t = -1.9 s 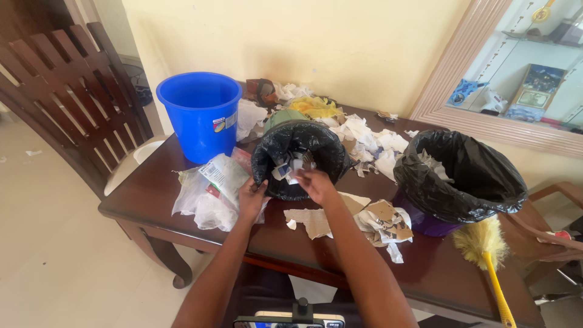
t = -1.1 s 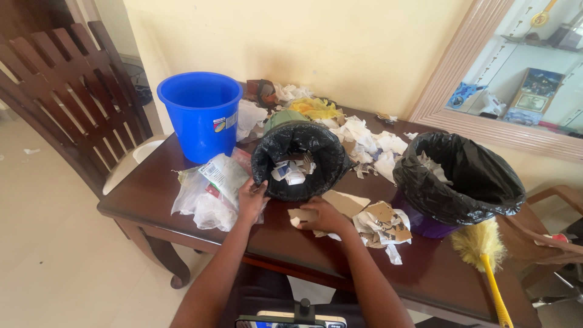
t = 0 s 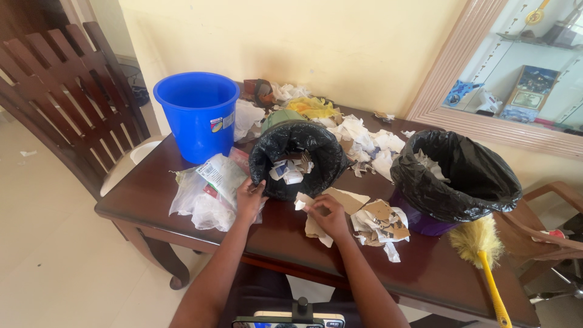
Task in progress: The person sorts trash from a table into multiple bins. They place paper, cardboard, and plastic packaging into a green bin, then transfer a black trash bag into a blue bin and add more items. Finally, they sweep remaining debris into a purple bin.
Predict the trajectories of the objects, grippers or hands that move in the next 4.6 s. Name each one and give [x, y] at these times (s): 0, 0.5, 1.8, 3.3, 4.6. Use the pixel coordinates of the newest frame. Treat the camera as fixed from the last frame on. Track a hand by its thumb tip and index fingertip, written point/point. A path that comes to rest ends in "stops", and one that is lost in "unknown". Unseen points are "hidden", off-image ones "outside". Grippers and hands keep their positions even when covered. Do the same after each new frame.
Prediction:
long torn cardboard piece: [312, 216] [315, 199] [290, 171] stops
white torn paper piece: [325, 239] [325, 239] [325, 239] [317, 239] [301, 184]
broad torn cardboard piece: [347, 200] [347, 200] [347, 200] [305, 211] [308, 213]
right hand: [307, 210]/[314, 210] [323, 200]/[323, 194] [301, 187]/[300, 169] [317, 237]/[319, 215] [312, 187]/[312, 184]

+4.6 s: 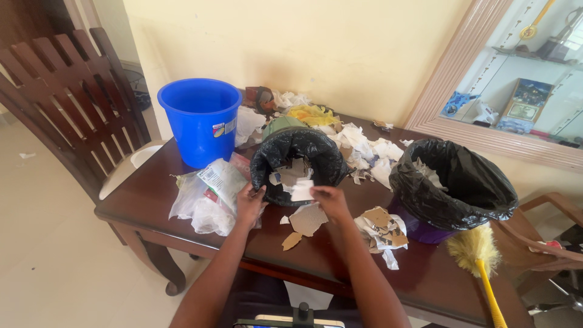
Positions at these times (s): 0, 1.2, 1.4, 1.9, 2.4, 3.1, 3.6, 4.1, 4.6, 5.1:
white torn paper piece: [302, 190] [296, 168] [296, 168] [296, 168] [296, 168] hidden hidden hidden hidden hidden
broad torn cardboard piece: [308, 219] [307, 219] [312, 216] [310, 222] [312, 204] [285, 173] stops
tiny white paper scrap: [284, 220] [284, 220] [284, 220] [284, 220] [284, 220] [284, 220] [284, 220] [296, 215] [306, 182] hidden
right hand: [312, 193]/[311, 190] [314, 218]/[324, 214] [319, 215]/[328, 202] [312, 222]/[326, 199] [326, 205]/[323, 199] [296, 186]/[296, 173] [289, 215]/[286, 209] [289, 216]/[289, 213] [310, 190]/[313, 182] [300, 207]/[299, 202]

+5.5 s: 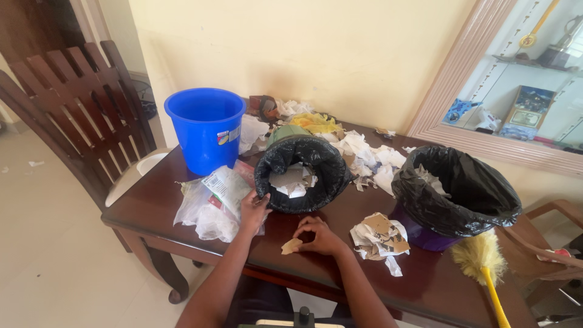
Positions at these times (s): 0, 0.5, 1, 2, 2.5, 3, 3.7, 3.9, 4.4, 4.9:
green bin with black liner: [301, 170] [303, 174] [304, 175] [320, 166] [339, 161] [345, 166] [347, 162] [342, 154] [306, 142] [207, 164]
bunch of clear plastic packaging: [215, 201] [215, 201] [215, 201] [215, 201] [215, 201] [215, 201] [232, 206] [240, 204] [265, 207] [256, 211]
small brown cardboard scrap: [291, 246] [307, 210] [316, 189] hidden hidden hidden hidden hidden hidden hidden
left hand: [269, 194]/[269, 189] [269, 196]/[268, 188] [269, 196]/[265, 184] [277, 180]/[269, 179] [243, 184]/[252, 190] [229, 183]/[244, 188] [212, 196]/[179, 190] [224, 196]/[199, 191] [247, 195]/[217, 186] [212, 196]/[172, 160]
right hand: [296, 251]/[297, 238] [311, 215]/[317, 218] [312, 203]/[317, 185] [326, 213]/[339, 201] [344, 196]/[356, 192] [349, 189]/[366, 187] [354, 182]/[374, 179] [351, 175]/[372, 173] [324, 169]/[342, 161] [243, 187]/[253, 172]

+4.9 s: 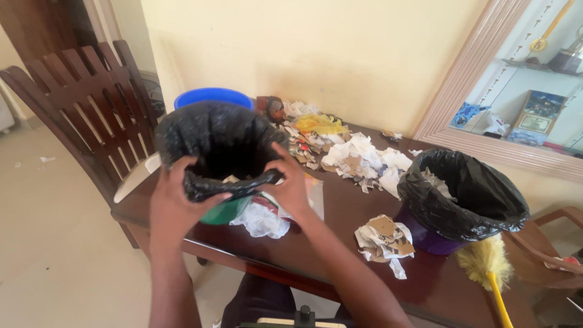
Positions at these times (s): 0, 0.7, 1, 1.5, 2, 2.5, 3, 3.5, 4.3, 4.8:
green bin with black liner: [221, 162] [148, 164] stops
blue plastic bin: [214, 98] [214, 98] [214, 98] [214, 98] [214, 98] [214, 98] [214, 98] [214, 98] [214, 98] [242, 134]
bunch of clear plastic packaging: [269, 210] [269, 200] [271, 200] [272, 201] [269, 206] [289, 200] stops
left hand: [227, 194]/[189, 158] [166, 174]/[115, 169] [166, 175]/[119, 168] [171, 182]/[115, 173] [276, 171]/[265, 158] [329, 225]/[322, 211] [344, 214]/[336, 191] [331, 202]/[317, 185] [258, 138]/[259, 118] [239, 128]/[240, 122]
right hand: [256, 186]/[267, 171] [304, 203]/[309, 194] [316, 213]/[326, 204] [309, 209]/[324, 196] [296, 213]/[299, 199] [364, 225]/[382, 214] [380, 236]/[399, 225] [382, 241]/[394, 229] [382, 241]/[389, 232] [382, 241]/[388, 234]

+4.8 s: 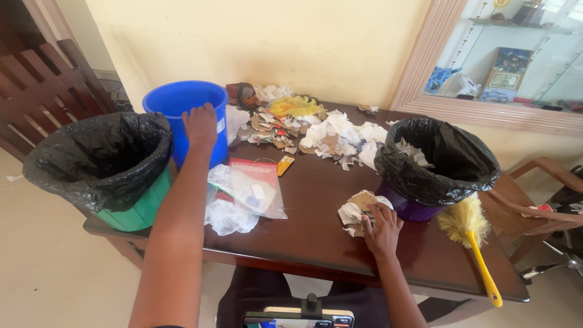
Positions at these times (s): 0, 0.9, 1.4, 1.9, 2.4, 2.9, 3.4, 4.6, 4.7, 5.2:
blue plastic bin: [189, 123] [288, 116] [329, 148] stops
small yellow wrapper: [285, 165] [285, 165] [286, 164] [286, 163] [266, 156] stops
left hand: [208, 119]/[208, 112] [284, 129]/[296, 120] [321, 157]/[331, 143] [283, 168]/[284, 158] [277, 171]/[270, 161] [236, 201]/[208, 184] [235, 206]/[207, 190] [286, 232]/[281, 219] stops
right hand: [362, 215]/[369, 207] [363, 214]/[370, 206] [365, 214]/[371, 206] [366, 215]/[372, 206] [367, 214]/[371, 207] [365, 213]/[369, 205] [359, 196]/[362, 183] [383, 218]/[382, 207] [387, 225]/[383, 214] [425, 201]/[478, 192]

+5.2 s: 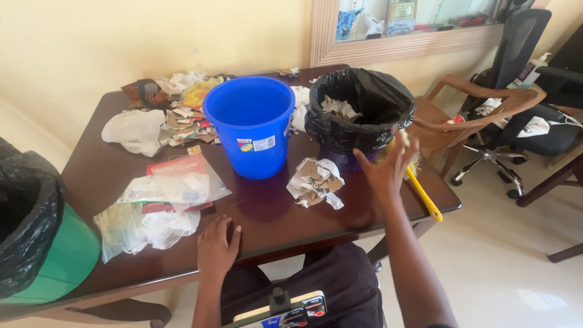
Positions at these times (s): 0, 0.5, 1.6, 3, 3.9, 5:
purple bin with black liner: [359, 117] [367, 117] [413, 137] [173, 27] [176, 24] [296, 16]
crumpled black trash bag: hidden hidden [340, 108] [345, 108] [348, 111] [391, 103]
left hand: [238, 229]/[228, 218] [238, 228]/[229, 217] [243, 211]/[239, 203] [166, 76]/[146, 64] [152, 101]/[139, 91] [267, 76]/[257, 68]
right hand: [355, 153]/[396, 129] [366, 127]/[397, 109] [425, 158]/[462, 145] [344, 128]/[349, 106] [338, 148]/[351, 128] [396, 97]/[451, 68]

